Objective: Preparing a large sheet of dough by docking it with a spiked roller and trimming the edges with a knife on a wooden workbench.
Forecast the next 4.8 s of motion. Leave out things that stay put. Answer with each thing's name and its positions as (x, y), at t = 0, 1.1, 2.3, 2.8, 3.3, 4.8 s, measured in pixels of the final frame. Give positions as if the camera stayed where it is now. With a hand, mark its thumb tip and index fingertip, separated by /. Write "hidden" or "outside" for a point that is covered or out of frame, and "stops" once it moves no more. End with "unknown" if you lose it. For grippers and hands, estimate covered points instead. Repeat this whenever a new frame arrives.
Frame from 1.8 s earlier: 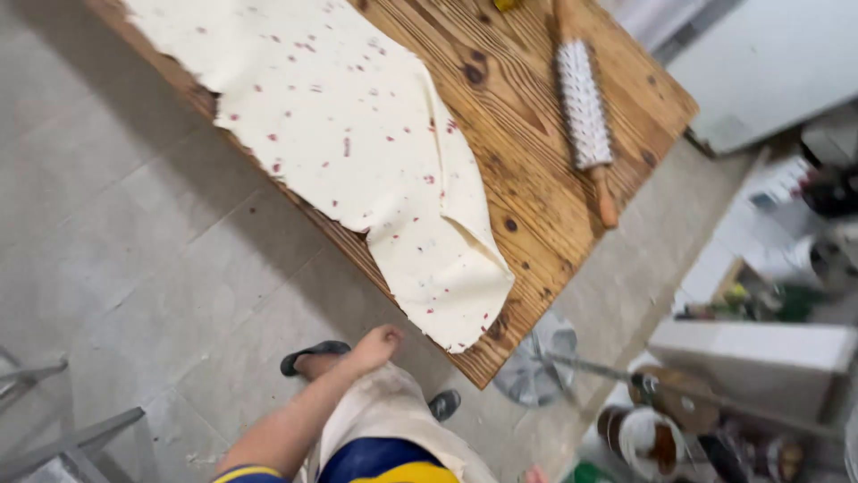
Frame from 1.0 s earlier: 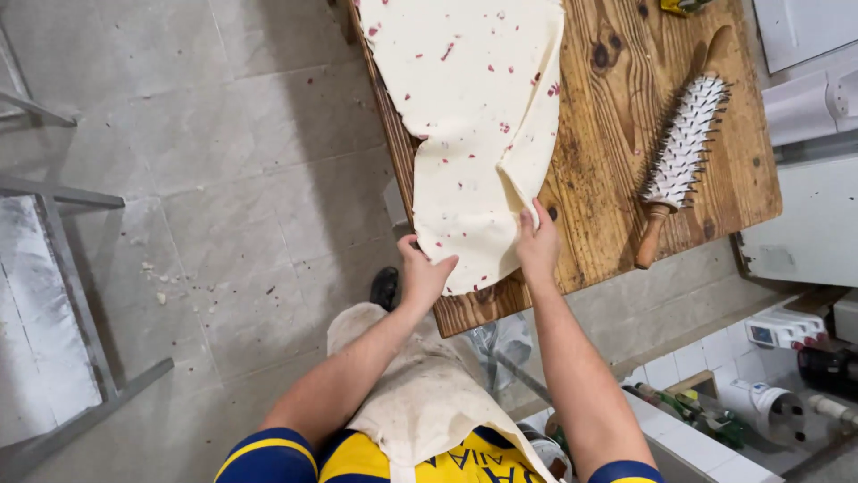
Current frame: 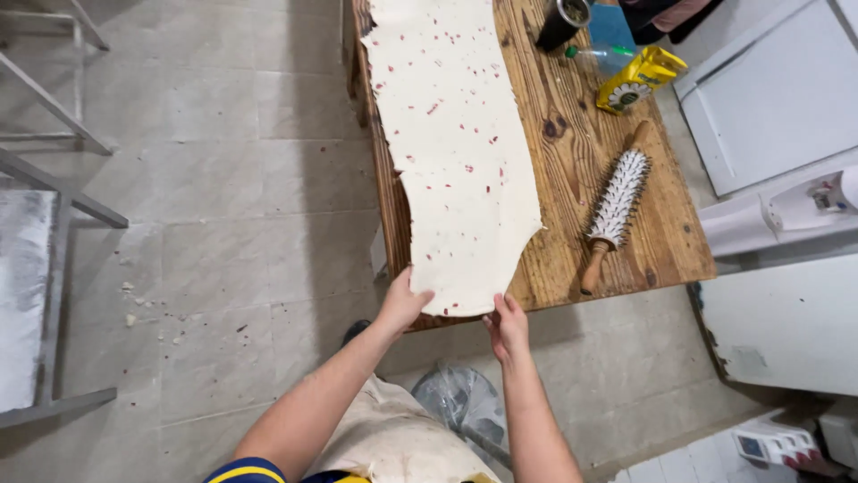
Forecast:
large speckled dough sheet: (449, 134) (431, 87) (431, 87) (431, 87) (424, 69) (397, 63)
right hand: (497, 288)/(498, 285) (294, 255)/(298, 253) outside outside outside outside

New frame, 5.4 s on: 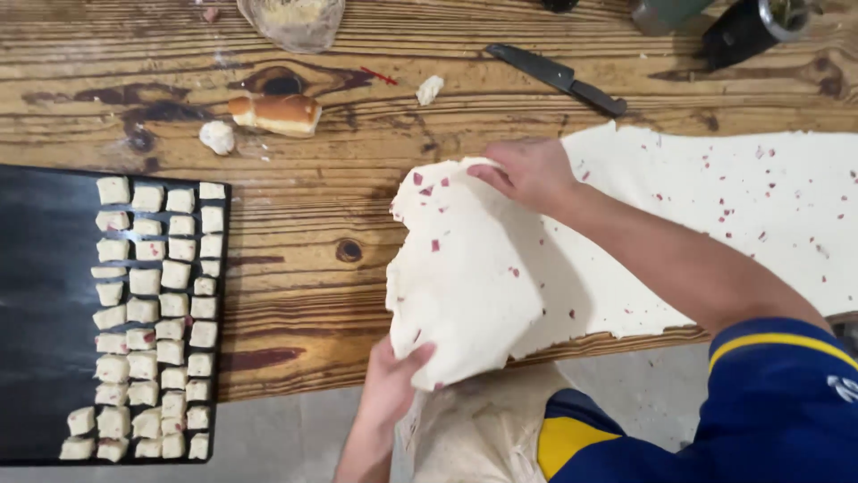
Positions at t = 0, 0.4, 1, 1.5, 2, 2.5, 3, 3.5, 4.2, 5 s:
large speckled dough sheet: (657, 201) (634, 228) (715, 222) stops
left hand: (432, 337)/(429, 321) (378, 332)/(345, 311) (482, 397)/(475, 367) (731, 399)/(725, 357) (765, 349)/(767, 316) (824, 285)/(811, 267) (857, 321)/(809, 305) outside/(853, 301) outside outside
right hand: (473, 162)/(485, 157) (438, 231)/(442, 191) (558, 413)/(562, 403) (599, 463)/(588, 457) (666, 438)/(654, 434) outside outside outside outside outside

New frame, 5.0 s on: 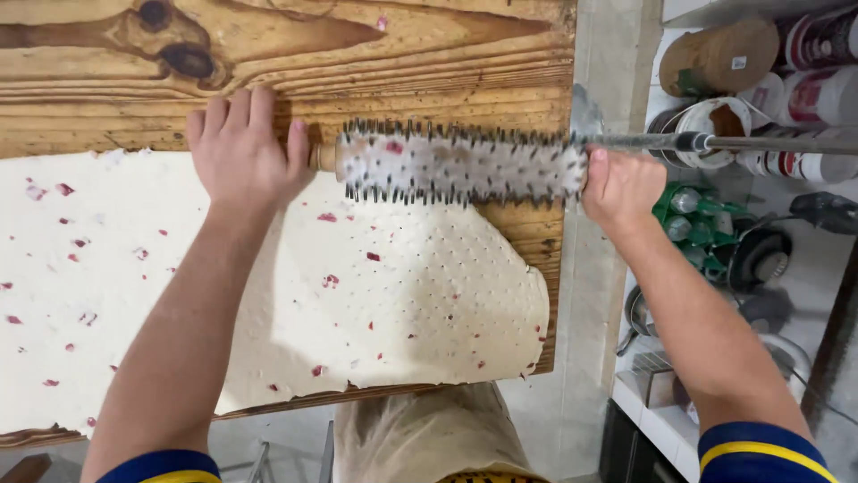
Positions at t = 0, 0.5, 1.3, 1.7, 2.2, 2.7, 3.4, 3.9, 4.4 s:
spiked roller with wooden handles: (461, 165) (465, 318) (428, 375) (267, 336) (59, 310) outside outside outside outside
left hand: (297, 128)/(272, 122) (286, 306)/(296, 300) (392, 482)/outside (282, 444)/(277, 450) (123, 446)/(94, 460) outside outside outside outside
right hand: (597, 158)/(588, 169) (590, 314)/(579, 306) (448, 261)/(458, 259) (189, 219)/(239, 217) outside outside outside outside outside

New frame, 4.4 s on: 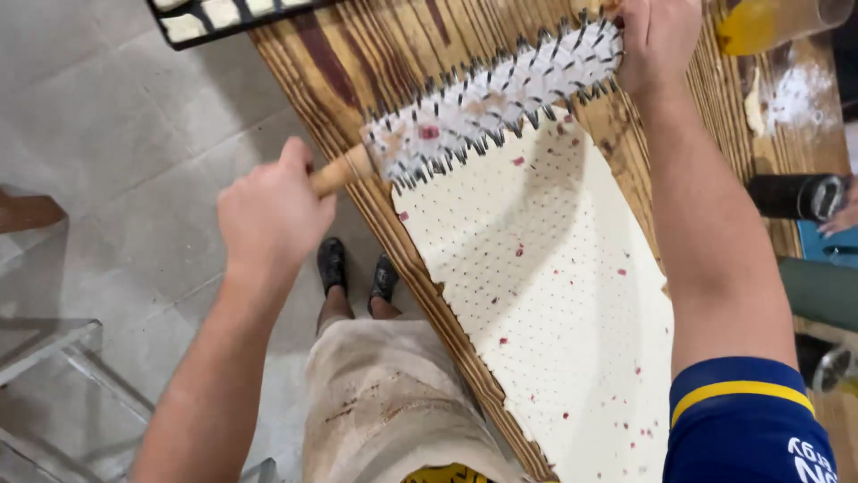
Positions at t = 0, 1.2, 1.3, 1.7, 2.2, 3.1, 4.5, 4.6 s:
large speckled dough sheet: (563, 309) (563, 309) (563, 309) (563, 309) outside (581, 376) (538, 308) (538, 308)
spiked roller with wooden handles: (493, 105) (556, 289) (565, 300) (500, 350) (439, 353) (538, 293) (617, 470) (619, 466)
left hand: (334, 199)/(307, 178) (438, 376)/(430, 371) (445, 384)/(438, 383) (463, 399)/(464, 413) (591, 409)/(569, 402) (508, 164)/(485, 135) outside outside
right hand: (629, 6)/(620, 42) (588, 269)/(583, 266) (581, 297)/(578, 293) (583, 330)/(582, 322) (608, 314)/(608, 300) (643, 231)/(611, 236) (677, 395)/(668, 387) (690, 397)/(678, 394)

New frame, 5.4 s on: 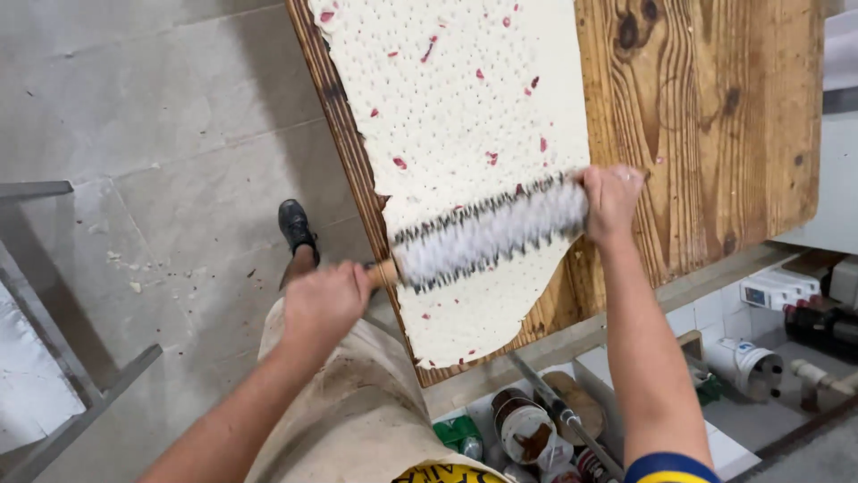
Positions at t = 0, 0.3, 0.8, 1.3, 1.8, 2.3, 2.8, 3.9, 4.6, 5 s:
spiked roller with wooden handles: (489, 232) (519, 338) (531, 398) (498, 142) (630, 54) (610, 45) outside outside outside outside
left hand: (363, 273)/(346, 297) (401, 370)/(391, 370) (406, 366)/(343, 382) outside outside outside outside outside outside outside
right hand: (590, 170)/(568, 184) (610, 288)/(601, 298) (623, 385)/(606, 413) (570, 243)/(538, 269) (660, 180)/(624, 202) (647, 164)/(606, 196) (591, 50)/(558, 81) outside outside outside

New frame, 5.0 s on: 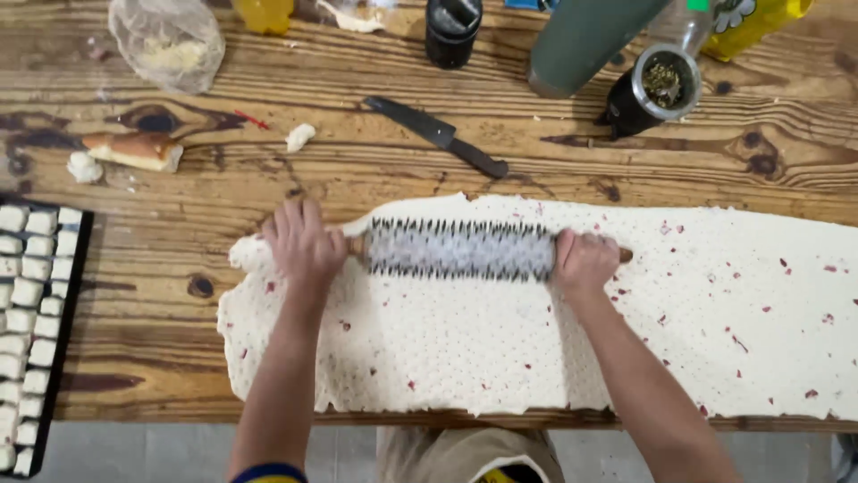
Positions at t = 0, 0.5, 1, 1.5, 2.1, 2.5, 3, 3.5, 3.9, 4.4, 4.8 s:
large speckled dough sheet: (543, 322) (543, 322) (572, 279) (554, 286) (524, 317) stops
spiked roller with wooden handles: (460, 251) (481, 273) (475, 339) (483, 331) (482, 318) (466, 344) (357, 276) (345, 173) (395, 259) (399, 186) (459, 320)
left hand: (331, 225)/(314, 207) (313, 212)/(309, 196) (328, 218)/(329, 213) (303, 215)/(296, 211) (352, 253)/(351, 207) (355, 362)/(337, 371) (217, 268)/(213, 288) (208, 150)/(212, 166) (265, 228)/(267, 236) (260, 165)/(263, 182) (287, 343)/(272, 329)
right hand: (564, 227)/(566, 245) (586, 254)/(594, 277) (575, 312)/(571, 342) (574, 311)/(575, 339) (580, 306)/(579, 328) (568, 298)/(577, 327) (473, 244)/(487, 269) (454, 147)/(466, 170) (506, 235)/(513, 252) (512, 171)/(527, 197) (542, 375)/(542, 355)

